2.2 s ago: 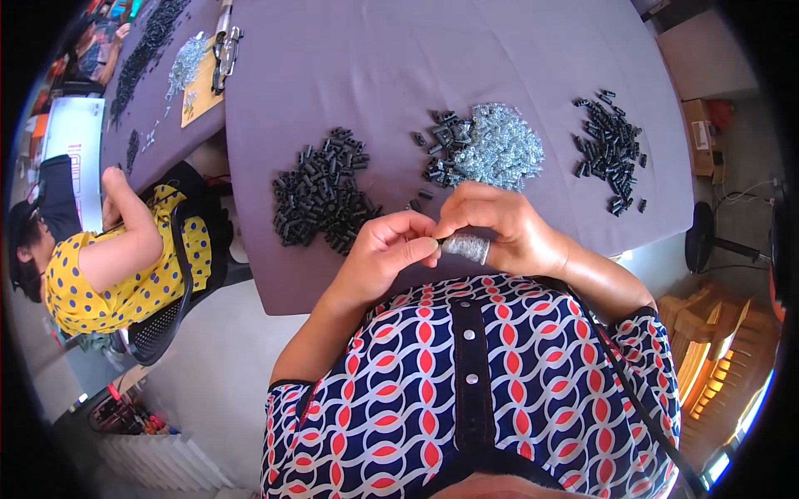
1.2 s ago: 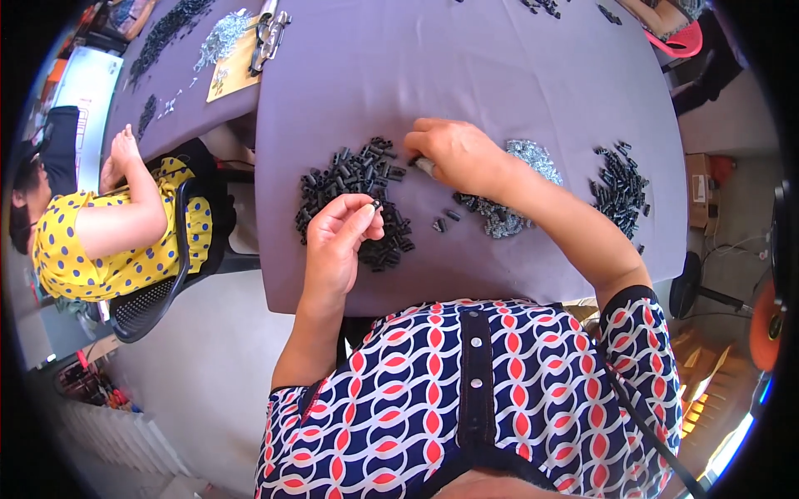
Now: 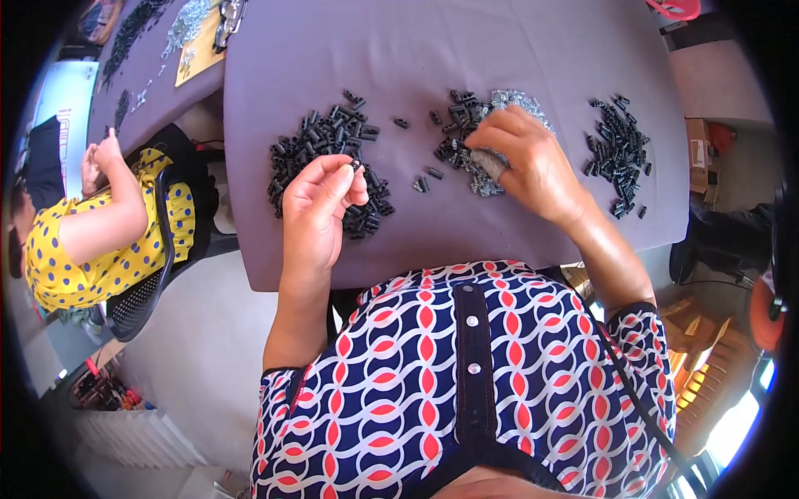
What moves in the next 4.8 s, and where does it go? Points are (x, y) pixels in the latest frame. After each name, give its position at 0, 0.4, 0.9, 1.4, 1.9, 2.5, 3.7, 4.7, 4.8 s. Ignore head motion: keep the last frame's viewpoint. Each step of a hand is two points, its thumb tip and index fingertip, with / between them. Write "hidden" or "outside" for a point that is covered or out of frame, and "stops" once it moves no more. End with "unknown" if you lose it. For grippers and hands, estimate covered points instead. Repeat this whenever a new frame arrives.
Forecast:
black plastic sleeve: (355, 165) (375, 177) (385, 172) (378, 177) (390, 177) (447, 190) (454, 178) (469, 206) (473, 203)
small black plastic insert: hidden hidden hidden hidden (467, 168) (461, 184) (459, 171) (472, 202) hidden
left hand: (342, 170)/(352, 160) (360, 177)/(371, 172) (373, 175)/(383, 169) (367, 179)/(376, 172) (377, 180)/(386, 173) (436, 194)/(445, 188) (441, 177)/(450, 174) (459, 193)/(476, 198) (455, 191)/(464, 188)
right hand: (497, 165)/(475, 144) (476, 145)/(456, 131) (510, 180)/(490, 161) (471, 169)/(464, 162) (473, 173)/(471, 162) (472, 193)/(467, 182) (459, 201)/(462, 132) (453, 221)/(448, 171) (470, 210)/(467, 158)

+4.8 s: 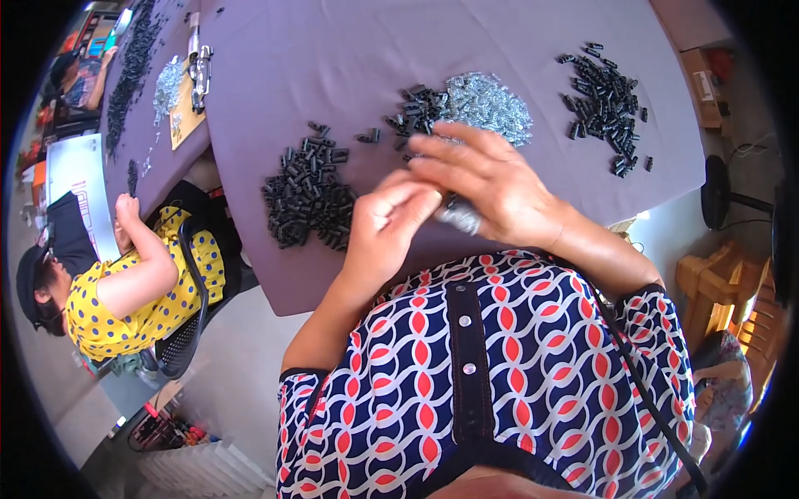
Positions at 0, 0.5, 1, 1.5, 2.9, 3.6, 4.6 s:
black plastic sleeve: hidden (407, 159) (407, 159) (409, 161) (435, 208) (440, 203) (404, 207)
left hand: (426, 192)/(435, 186) (399, 189)/(392, 170) (407, 191)/(402, 180) (408, 169)/(409, 155) (423, 213)/(434, 201) (432, 209)/(439, 196) (396, 214)/(409, 198)
right hand: (448, 206)/(429, 157) (566, 152)/(553, 109) (504, 199)/(476, 177) (523, 207)/(496, 185) (536, 179)/(515, 169) (456, 209)/(454, 197) (442, 178)/(423, 170)

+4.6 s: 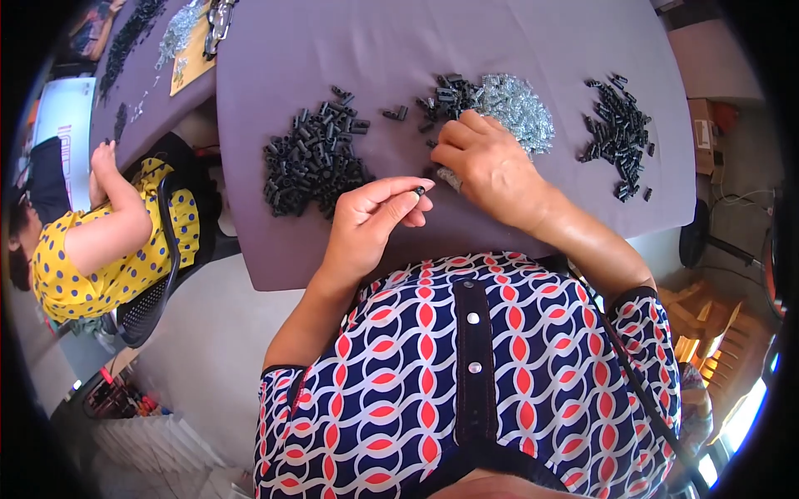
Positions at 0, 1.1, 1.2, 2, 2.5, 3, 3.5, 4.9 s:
black plastic sleeve: (419, 191) (438, 183) (438, 183) (444, 183) (448, 184) (455, 194) (457, 184) (458, 187)
small black plastic insert: (431, 172) (458, 178) (458, 178) (460, 177) (461, 176) (465, 179) (470, 181) (462, 175)
left hand: (411, 197)/(425, 183) (432, 187)/(437, 173) (433, 187)/(439, 174) (444, 190)/(454, 188) (443, 189)/(448, 180) (443, 192)/(450, 185) (445, 185)/(451, 179) (440, 178)/(459, 174)
right hand: (460, 170)/(444, 158) (466, 192)/(444, 172) (466, 190)/(446, 168) (483, 198)/(446, 184) (479, 183)/(464, 156) (482, 210)/(468, 192) (477, 195)/(476, 175) (443, 204)/(436, 153)

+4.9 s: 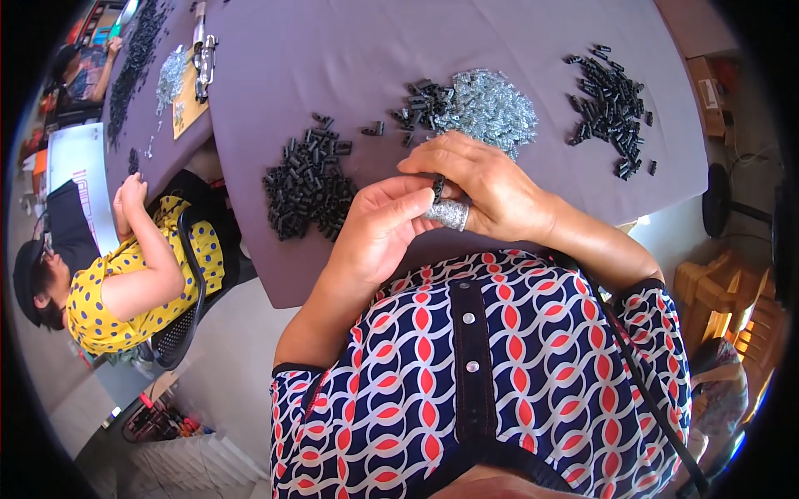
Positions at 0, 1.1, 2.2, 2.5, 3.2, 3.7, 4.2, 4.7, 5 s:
black plastic sleeve: (437, 195) (444, 215) hidden hidden hidden hidden hidden hidden hidden
small black plastic insert: (439, 182) (444, 202) hidden hidden hidden hidden hidden hidden hidden
black plastic sleeve: hidden hidden (424, 163) (424, 163) (421, 159) (422, 163) (426, 162) (407, 167) (408, 168)
left hand: (418, 189)/(438, 181) (427, 210)/(448, 201) (383, 157)/(381, 139) (389, 154)/(386, 144) (415, 165)/(415, 152) (420, 169)/(418, 159) (420, 168)/(421, 159) (404, 172)/(401, 164) (402, 174)/(400, 162)
right hand: (425, 213)/(411, 164) (429, 231)/(404, 177) (589, 153)/(583, 108) (554, 182)/(533, 154) (547, 180)/(530, 157) (549, 183)/(526, 159) (548, 197)/(526, 169) (555, 208)/(526, 171) (553, 208)/(528, 171)

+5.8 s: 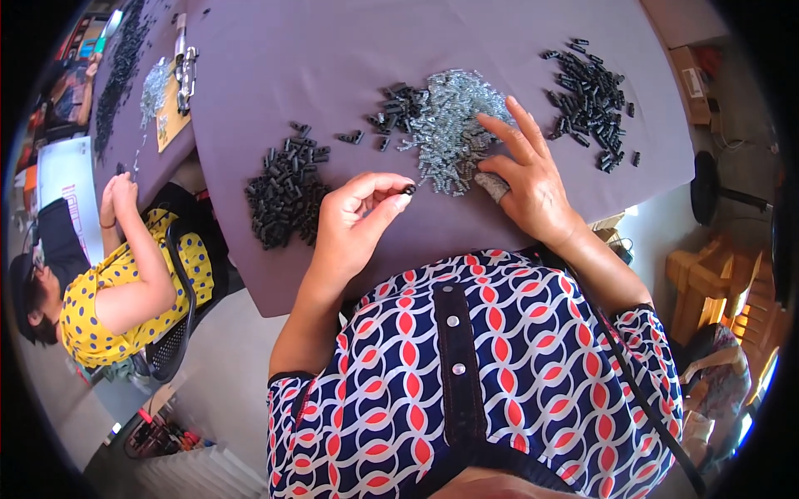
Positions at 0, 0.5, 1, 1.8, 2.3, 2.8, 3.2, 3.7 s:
black plastic sleeve: (408, 190) (425, 196) (430, 200) (383, 202) (334, 191) (300, 191) stops
left hand: (402, 201)/(404, 181) (421, 205)/(422, 190) (425, 208)/(425, 192) (379, 213)/(381, 201) (329, 199)/(332, 183) (295, 198)/(298, 186) stops
right hand: (496, 180)/(491, 167) (447, 198)/(441, 188) (448, 204)/(443, 196) (423, 160)/(413, 137) (416, 130)/(382, 121) (378, 218)/(356, 209) (389, 178)/(362, 173) (373, 190)/(362, 185)

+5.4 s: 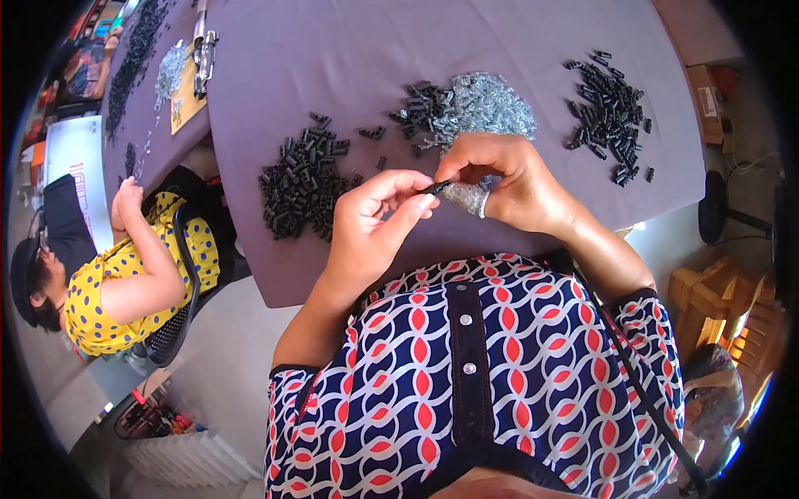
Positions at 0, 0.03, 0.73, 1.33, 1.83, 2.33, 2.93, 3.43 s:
black plastic sleeve: (428, 191) (428, 191) (437, 181) (448, 195) (458, 212) (456, 220) stops
small black plastic insert: (442, 185) (441, 185) (450, 179) (454, 184) (460, 201) (458, 209) (467, 209) (460, 216)
left hand: (424, 199)/(427, 183) (425, 200)/(427, 184) (434, 190)/(434, 178) (434, 189)/(443, 178) (447, 210)/(466, 201) (448, 222)/(467, 207) (441, 213)/(467, 210) (450, 231)/(471, 221)
right hand: (454, 196)/(447, 182) (454, 196)/(447, 182) (454, 200)/(438, 161) (433, 206)/(422, 154) (439, 234)/(411, 179) (437, 240)/(405, 192) (439, 236)/(408, 186) (441, 243)/(412, 185)

